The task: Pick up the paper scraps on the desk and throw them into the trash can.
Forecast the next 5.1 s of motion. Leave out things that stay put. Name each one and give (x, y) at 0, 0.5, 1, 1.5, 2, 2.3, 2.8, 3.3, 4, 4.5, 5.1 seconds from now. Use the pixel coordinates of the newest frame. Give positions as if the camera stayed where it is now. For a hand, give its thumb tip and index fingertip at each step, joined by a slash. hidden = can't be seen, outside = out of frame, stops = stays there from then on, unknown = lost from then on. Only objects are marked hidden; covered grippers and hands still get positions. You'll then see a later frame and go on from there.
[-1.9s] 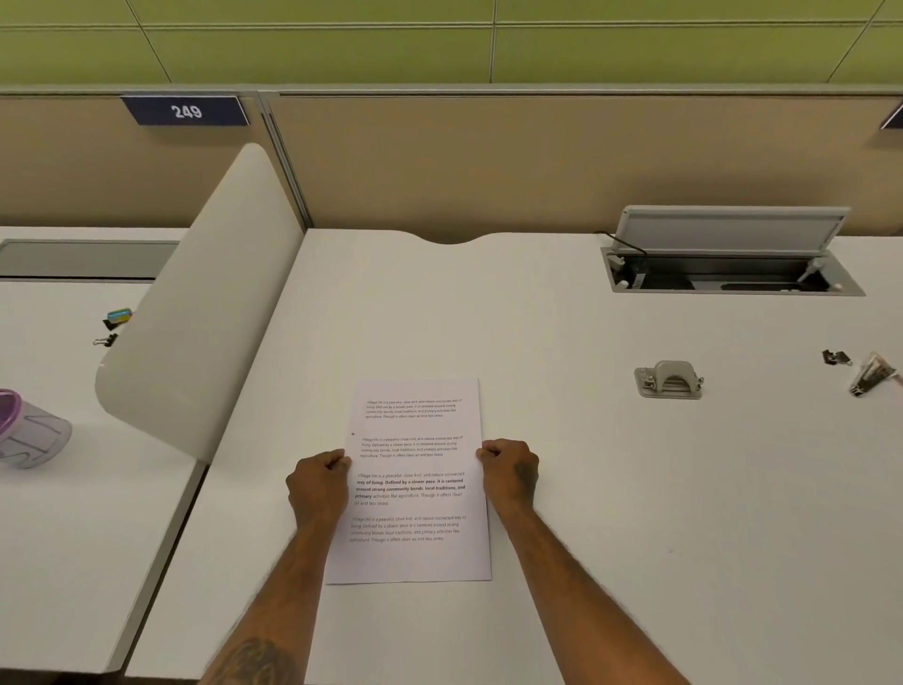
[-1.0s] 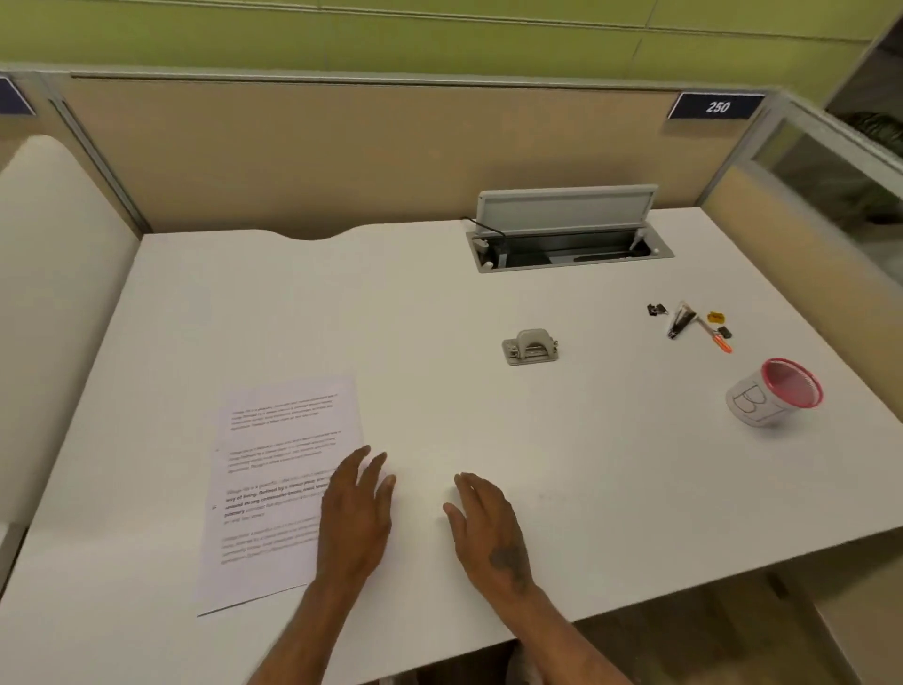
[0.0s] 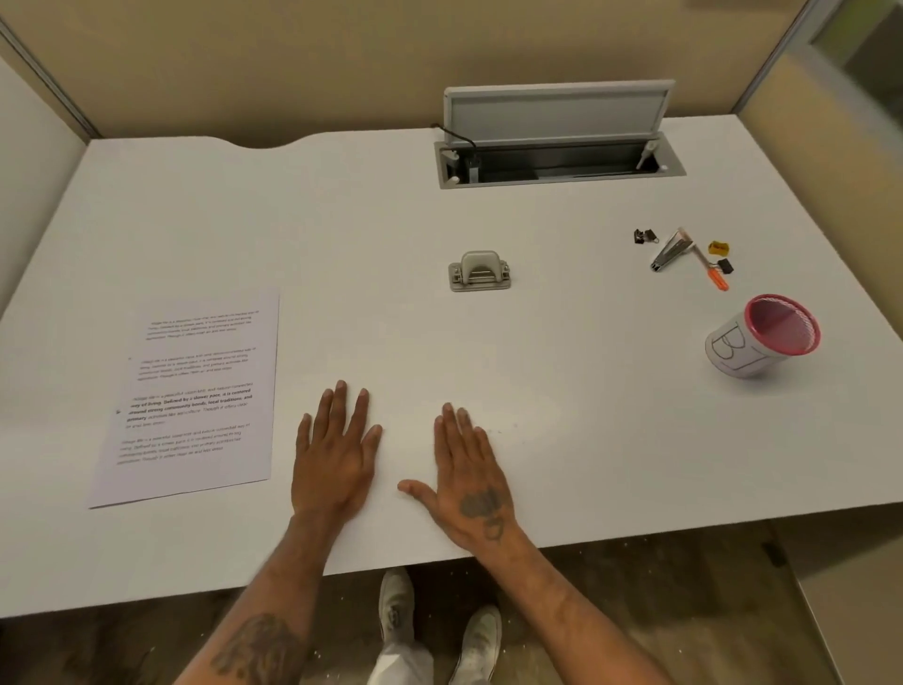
pinch of paper scraps: (477, 427) (477, 427) (477, 427) (477, 427) (477, 410) (472, 404) (479, 411) (647, 369) (796, 314) hidden hidden
right hand: (403, 485)/(443, 416) (486, 465)/(555, 430) (482, 464)/(543, 419) (472, 426)/(513, 384) (473, 425)/(474, 429) (499, 476)/(477, 444) (484, 418)/(477, 423) (645, 364)/(648, 362) (812, 314)/(797, 313) (789, 300)/(785, 293) (493, 431)/(491, 431)

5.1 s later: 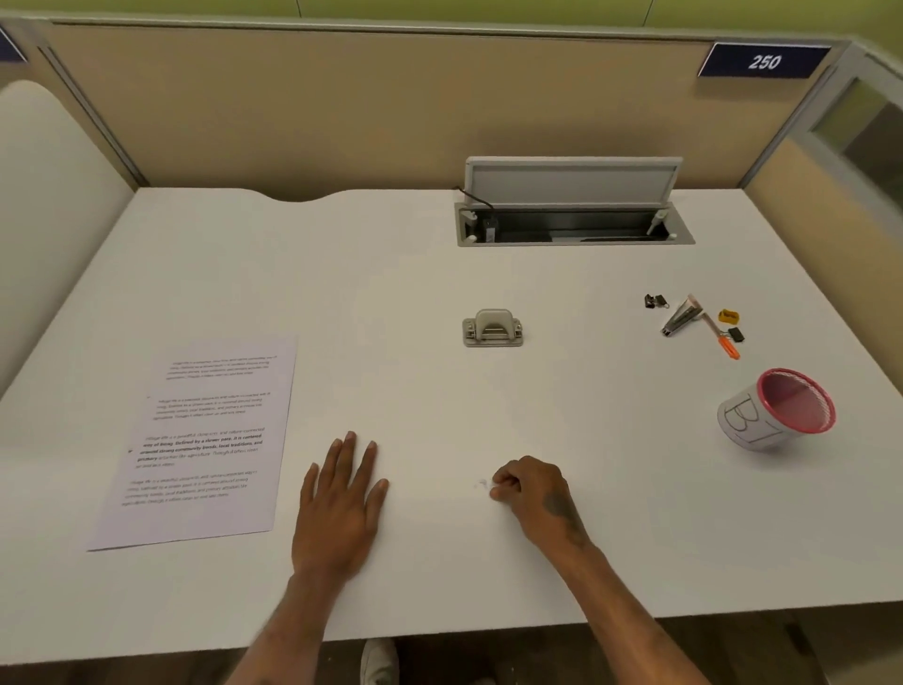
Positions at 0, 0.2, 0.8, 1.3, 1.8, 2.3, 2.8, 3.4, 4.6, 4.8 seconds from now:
pinch of paper scraps: (483, 486) (484, 481) (477, 481) (485, 479) (696, 414) (808, 388) hidden hidden hidden hidden
pinch of paper scraps: hidden hidden hidden hidden (484, 482) (484, 482) (484, 482) (484, 482) (629, 425) (786, 393)
right hand: (500, 493)/(497, 493) (489, 481)/(485, 484) (486, 481)/(482, 486) (505, 488)/(487, 484) (705, 412)/(696, 415) (829, 392)/(809, 387) (815, 375)/(807, 368) (481, 510)/(489, 480) (632, 426)/(628, 424) (783, 390)/(786, 392)

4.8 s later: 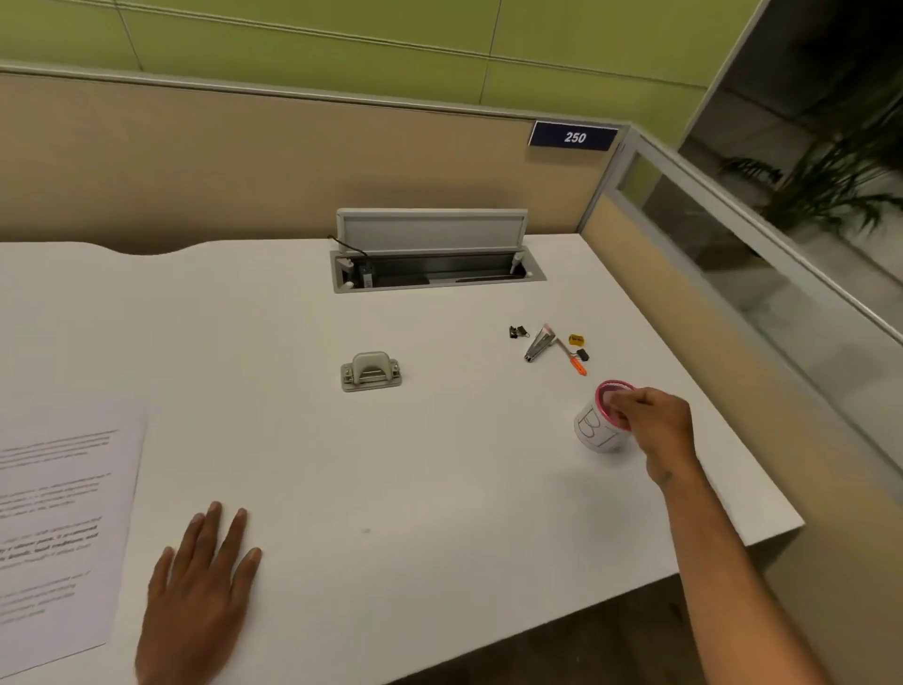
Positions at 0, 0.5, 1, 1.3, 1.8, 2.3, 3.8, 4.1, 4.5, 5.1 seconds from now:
tiny paper scrap: (365, 531) (365, 531) (365, 531) (365, 531) (361, 535) (364, 535) (432, 497) (606, 404) (632, 394) hidden
right hand: (608, 399)/(610, 400) (648, 387)/(639, 385) (558, 413)/(561, 407) (384, 530)/(387, 528) (376, 524)/(369, 535) (406, 513)/(406, 517) (434, 493)/(433, 500) (606, 404)/(603, 404) (645, 400)/(629, 400) (596, 393)/(604, 382)

